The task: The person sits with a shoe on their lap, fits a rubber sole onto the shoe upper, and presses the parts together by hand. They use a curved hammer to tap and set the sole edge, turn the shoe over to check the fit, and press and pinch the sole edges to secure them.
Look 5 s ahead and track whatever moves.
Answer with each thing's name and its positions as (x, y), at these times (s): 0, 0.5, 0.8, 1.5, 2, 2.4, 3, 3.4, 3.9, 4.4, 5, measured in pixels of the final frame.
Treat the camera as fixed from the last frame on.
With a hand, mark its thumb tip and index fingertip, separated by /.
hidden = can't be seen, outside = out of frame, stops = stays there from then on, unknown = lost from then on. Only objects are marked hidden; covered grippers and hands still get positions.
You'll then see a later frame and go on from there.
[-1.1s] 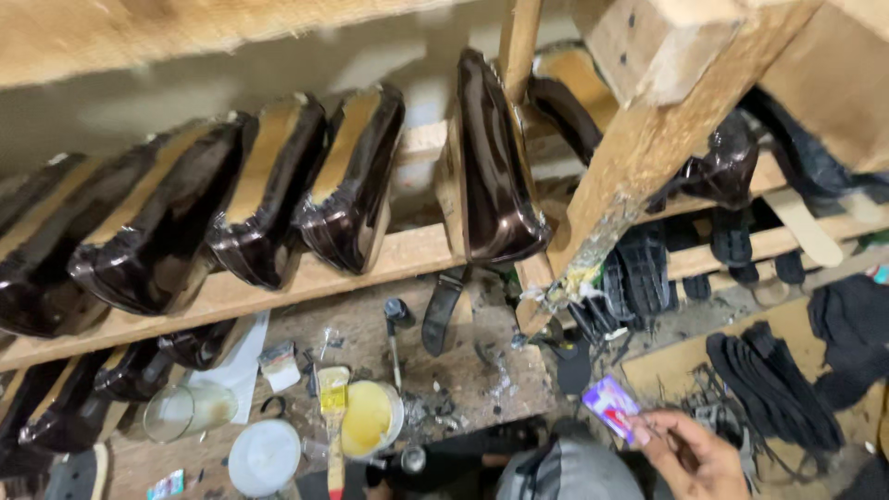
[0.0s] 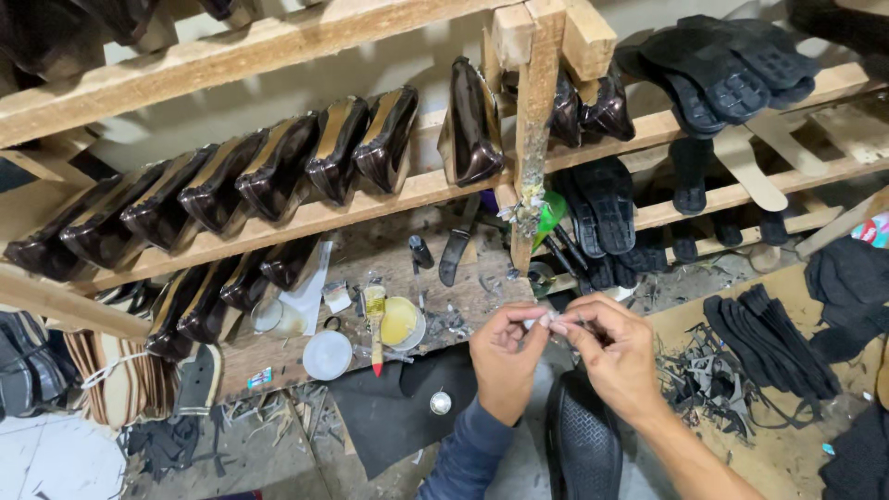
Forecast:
small dark bottle: (420, 251) (420, 251) (420, 251) (420, 251) (415, 247) (453, 269) (510, 309) (520, 302) (535, 299) (512, 288) (458, 281)
white cotton wad: (538, 321) (488, 285) (487, 257) (494, 242) stops
tiny white cotton piece: hidden (555, 303) (552, 296) (519, 302) (538, 298) (545, 300) (552, 301) (550, 298) (549, 299) (545, 285) (575, 310)
thin metal tool: hidden (596, 290) (592, 287) (539, 314) (567, 288) (582, 293) (594, 288) (587, 295) (583, 299) (577, 292) (602, 317)
left hand: (544, 321)/(541, 309) (488, 282)/(487, 260) (474, 268)/(481, 251) (516, 299)/(524, 301) (428, 236)/(393, 207) (471, 267)/(458, 245) (530, 325)/(517, 289) (524, 322)/(529, 286) (519, 317)/(532, 282) (509, 304)/(506, 270) (478, 277)/(461, 256)
right hand: (562, 327)/(565, 325) (568, 308)/(561, 295) (564, 301)/(559, 290) (534, 316)/(532, 300) (539, 297)/(536, 290) (547, 297)/(546, 289) (561, 296)/(557, 291) (568, 301)/(554, 299) (566, 303)/(551, 303) (558, 288)/(546, 291) (583, 312)/(577, 315)

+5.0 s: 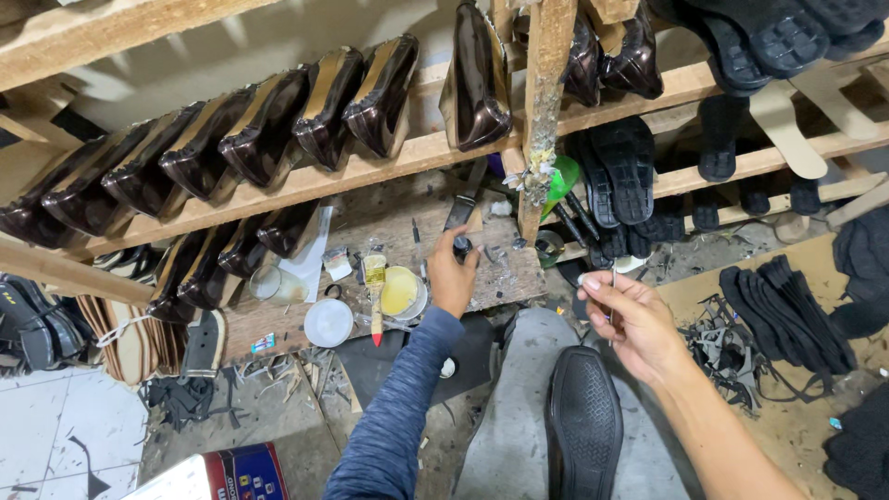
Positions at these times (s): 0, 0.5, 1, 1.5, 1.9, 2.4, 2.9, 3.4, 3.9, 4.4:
dark brown shoe with black rubber sole: (585, 422) (585, 422) (602, 424) (607, 392) (599, 403) (592, 405) (584, 399) (582, 398) (562, 378) (559, 376)
tiny white cotton piece: (585, 281) (589, 301) (657, 361) (644, 370) (639, 390) (626, 395) (628, 387) (614, 389) (671, 332) (653, 357)
thin metal tool: (613, 289) (618, 300) (706, 363) (694, 383) (693, 406) (677, 409) (675, 402) (663, 403) (709, 337) (672, 358)
left hand: (484, 243)/(466, 221) (511, 298)/(481, 268) (604, 435)/(599, 379) (629, 406)/(623, 356) (627, 418)/(617, 371) (621, 418)/(612, 370) (617, 412)/(605, 366) (612, 407)/(600, 362) (582, 380)/(571, 341) (575, 377)/(563, 339)
right hand: (593, 283)/(586, 286) (596, 304)/(591, 306) (669, 369)/(666, 362) (664, 385)/(666, 366) (657, 410)/(657, 386) (648, 413)/(643, 387) (645, 409)/(645, 382) (639, 407)/(639, 379) (677, 348)/(679, 334) (664, 370)/(659, 358)

